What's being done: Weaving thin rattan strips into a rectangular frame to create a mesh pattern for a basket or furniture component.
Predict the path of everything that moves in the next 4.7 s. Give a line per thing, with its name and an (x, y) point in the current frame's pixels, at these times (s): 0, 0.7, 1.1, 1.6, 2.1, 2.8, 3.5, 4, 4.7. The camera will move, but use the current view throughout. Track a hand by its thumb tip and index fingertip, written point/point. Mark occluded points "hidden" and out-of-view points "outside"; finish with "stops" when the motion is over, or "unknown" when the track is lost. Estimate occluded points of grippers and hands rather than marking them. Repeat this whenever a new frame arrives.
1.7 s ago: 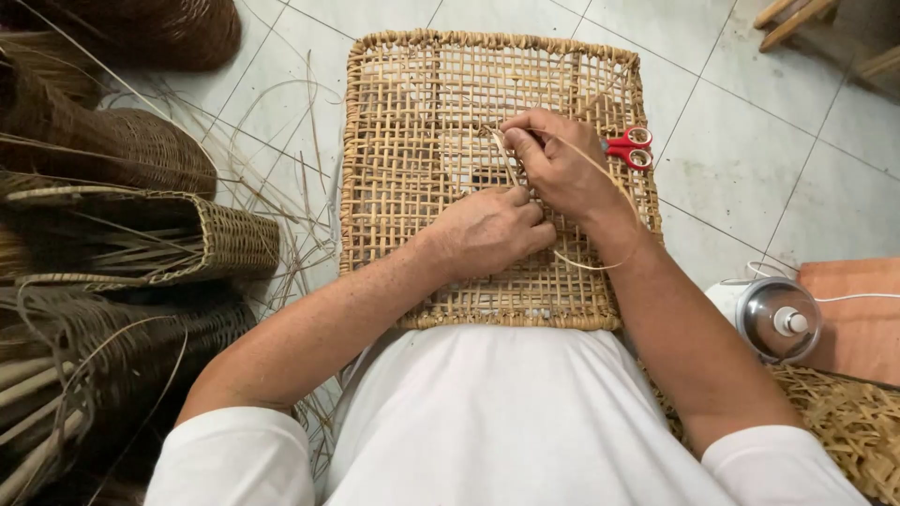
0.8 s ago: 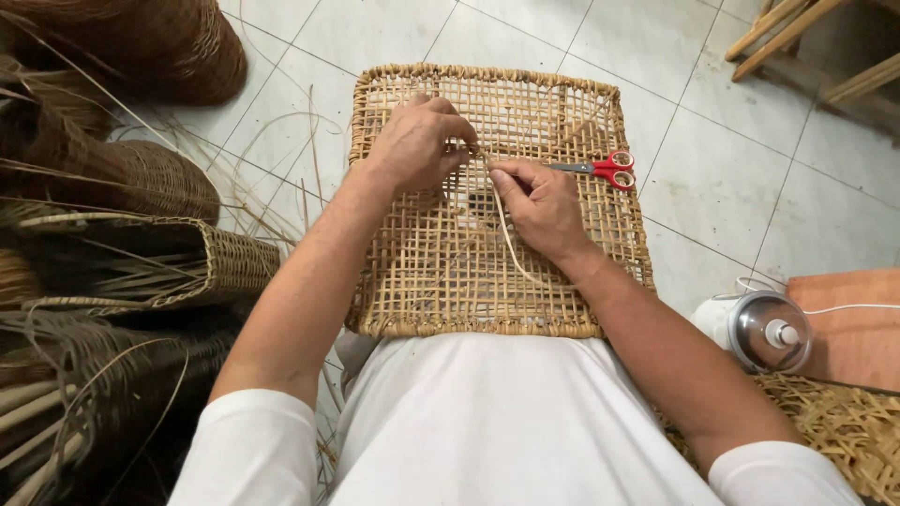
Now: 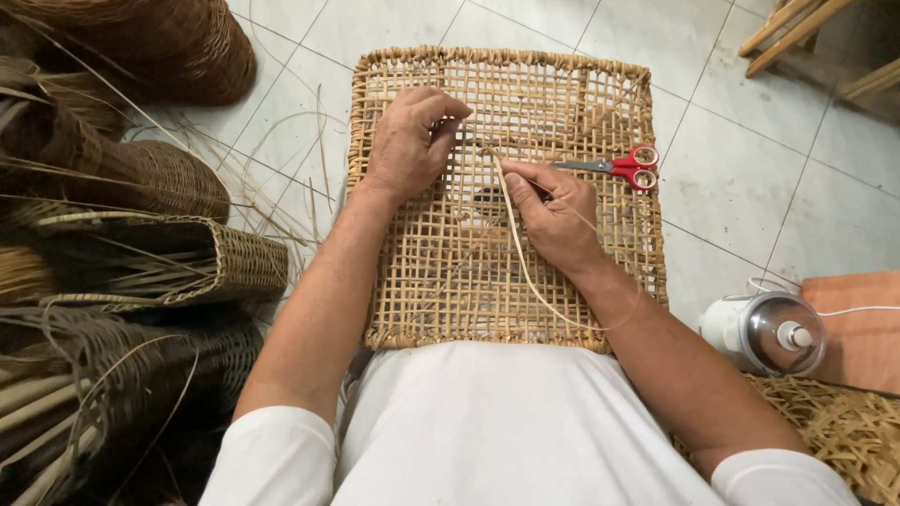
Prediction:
thin rattan strip: (591, 327) (561, 302) (643, 312) (541, 337) (595, 297) (613, 263) (598, 322) (666, 281) (650, 324)
left hand: (455, 120)/(463, 119) (466, 140)/(473, 128) (496, 132)/(494, 118) (492, 163)/(502, 155) (481, 149)/(489, 148) (493, 154)/(495, 144) (508, 208)/(519, 194) (529, 253)/(534, 245) (525, 260)/(535, 249)
right hand: (510, 181)/(501, 163) (511, 168)/(500, 155) (539, 155)/(530, 148) (507, 175)/(495, 171) (519, 159)/(510, 149) (523, 162)/(519, 147) (572, 146)/(571, 127) (563, 154)/(557, 144) (613, 218)/(586, 203)

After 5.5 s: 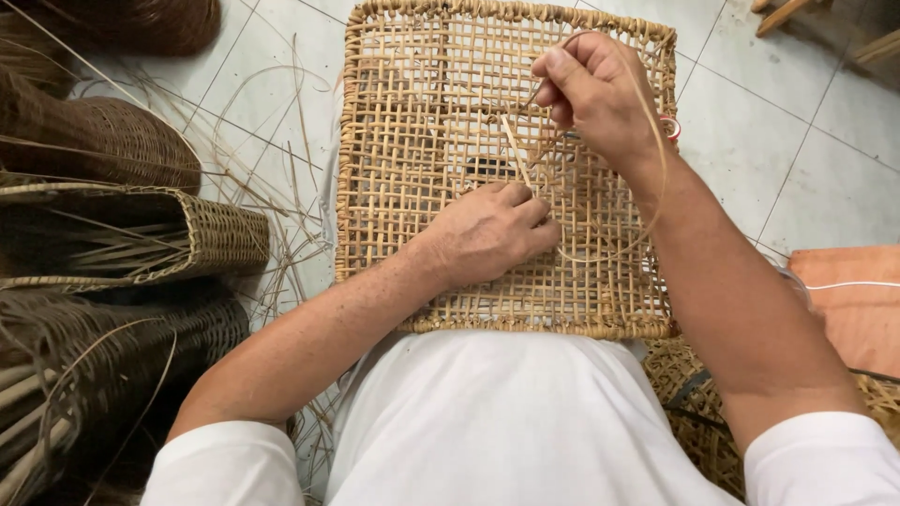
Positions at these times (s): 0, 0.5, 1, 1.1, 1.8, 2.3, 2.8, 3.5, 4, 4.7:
thin rattan strip: (661, 176) (618, 156) (637, 130) (634, 129) (522, 17) (735, 204) (661, 197) (627, 147) (640, 159) (660, 186)
left hand: (534, 240)/(535, 230) (534, 236)/(545, 226) (541, 230)/(551, 219) (553, 231)/(564, 208) (500, 67)/(501, 74) (518, 209)/(531, 197) (526, 226)/(539, 212) stops
right hand: (548, 56)/(539, 74) (514, 66)/(511, 87) (545, 22)/(525, 41) (572, 5)/(547, 17) (643, 19)/(625, 22) (614, 32)/(596, 38) (548, 52)/(537, 74) (516, 43)/(511, 66) (519, 58)/(516, 77) (518, 98)/(517, 106)

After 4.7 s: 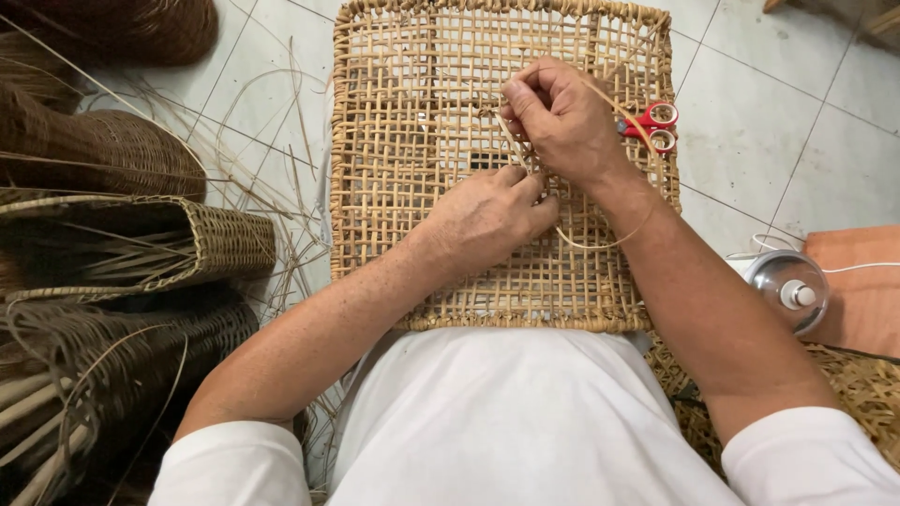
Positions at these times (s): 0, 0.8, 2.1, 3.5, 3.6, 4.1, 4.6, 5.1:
thin rattan strip: (657, 176) (626, 256) (623, 241) (534, 292) (538, 293) (559, 301) (531, 308) (538, 321)
red-handled scissors: (633, 126) (633, 126) (633, 126) (633, 126) (633, 126) (633, 126) (611, 142) (563, 106)
left hand: (525, 221)/(531, 211) (468, 98)/(472, 96) (477, 110)/(476, 90) (480, 162)/(495, 131) (480, 152)/(501, 132) (480, 150)/(489, 137) (485, 152)/(481, 144) (487, 160)/(486, 150)
right hand: (509, 91)/(508, 99) (508, 111)/(508, 123) (506, 118)/(520, 122) (488, 143)/(498, 137) (488, 147)/(497, 136) (492, 172)/(497, 144) (611, 152)/(599, 141) (556, 110)/(545, 105)

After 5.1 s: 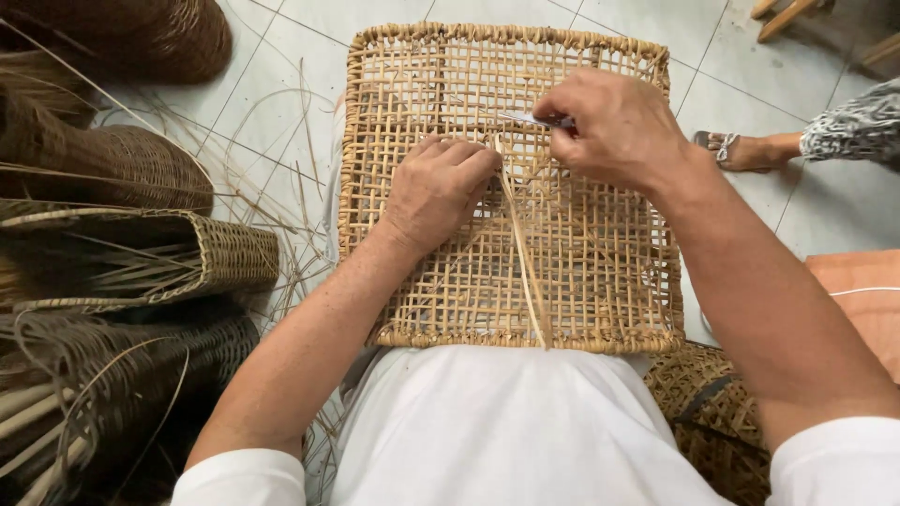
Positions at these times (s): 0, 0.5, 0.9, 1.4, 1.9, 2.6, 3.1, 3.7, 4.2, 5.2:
thin rattan strip: (540, 330) (524, 336) (533, 340) (533, 343) (518, 337) (500, 244) (500, 281) (494, 280) (494, 309) (492, 291)
red-handled scissors: (567, 124) (524, 115) (511, 104) (522, 107) (531, 109) (507, 116) (515, 116) (515, 109) (518, 110) (525, 123)
left hand: (491, 172)/(490, 161) (490, 172)/(484, 161) (491, 173)/(485, 162) (491, 168)/(487, 156) (491, 164)/(477, 164) (472, 174)/(472, 164) (480, 172)/(474, 166) (475, 173)/(472, 169) (478, 179)/(479, 170) (479, 184)/(480, 175)
right hand: (558, 123)/(548, 118) (543, 106)/(541, 113) (542, 94)/(544, 106) (482, 101)/(515, 112) (559, 108)/(524, 107) (531, 101)/(548, 113) (534, 114)/(528, 105) (486, 118)/(536, 120) (486, 108)/(543, 115) (491, 117)/(537, 131)

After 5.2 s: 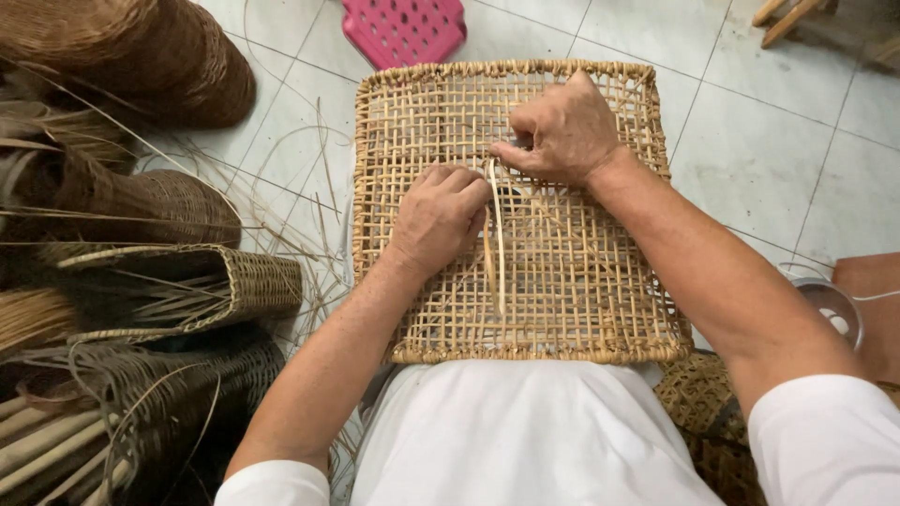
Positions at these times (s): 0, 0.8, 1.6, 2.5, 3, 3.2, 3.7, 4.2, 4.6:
thin rattan strip: (501, 302) (500, 298) (482, 282) (475, 327) (481, 368) (491, 372) (474, 347) (482, 346) (497, 351)
red-handled scissors: (522, 141) (527, 143) (550, 132) (563, 118) (570, 117) (575, 113) (562, 133) (551, 137) (541, 128)
rectangular woven rattan frame: (513, 212) (520, 217) (515, 219) (508, 210) (505, 197) (510, 187) (522, 192) stops
left hand: (482, 201)/(483, 192) (488, 202)/(484, 200) (484, 203)/(479, 200) (478, 203)/(478, 199) (481, 189)/(487, 188) (485, 186)/(491, 181) (491, 185)/(493, 183) (485, 182)/(491, 181) (492, 181)/(499, 175)
right hand: (492, 138)/(536, 148) (497, 136)/(531, 148) (530, 129)/(541, 147) (537, 109)/(550, 137) (540, 108)/(551, 124) (544, 103)/(552, 120) (542, 125)/(532, 114) (544, 140)/(530, 128) (536, 132)/(531, 124)

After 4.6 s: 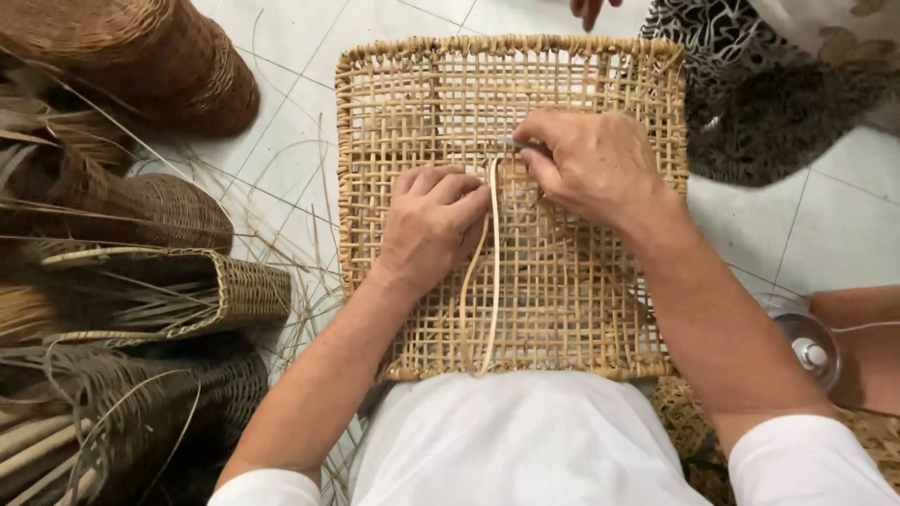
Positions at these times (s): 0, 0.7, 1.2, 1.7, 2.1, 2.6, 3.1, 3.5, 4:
thin rattan strip: (482, 372) (489, 367) (499, 346) (492, 256) (500, 245) (489, 223) (423, 81) (471, 137) (384, 32)
red-handled scissors: (534, 149) (514, 148) (491, 140) (491, 85) (553, 99) (557, 260) stops
left hand: (483, 200)/(490, 195) (485, 206)/(491, 198) (491, 208)/(489, 191) (452, 132)/(456, 115) (482, 116)/(475, 120) (459, 81)/(452, 94) outside (481, 120)/(475, 107) (365, 11)/(356, 20)
right hand: (529, 153)/(524, 145) (504, 151)/(494, 148) (500, 137)/(510, 142) (496, 61)/(501, 74) (521, 107)/(541, 87) (484, 186)/(505, 128) (484, 146)/(496, 156) (489, 144)/(502, 150) (488, 144)/(502, 160)

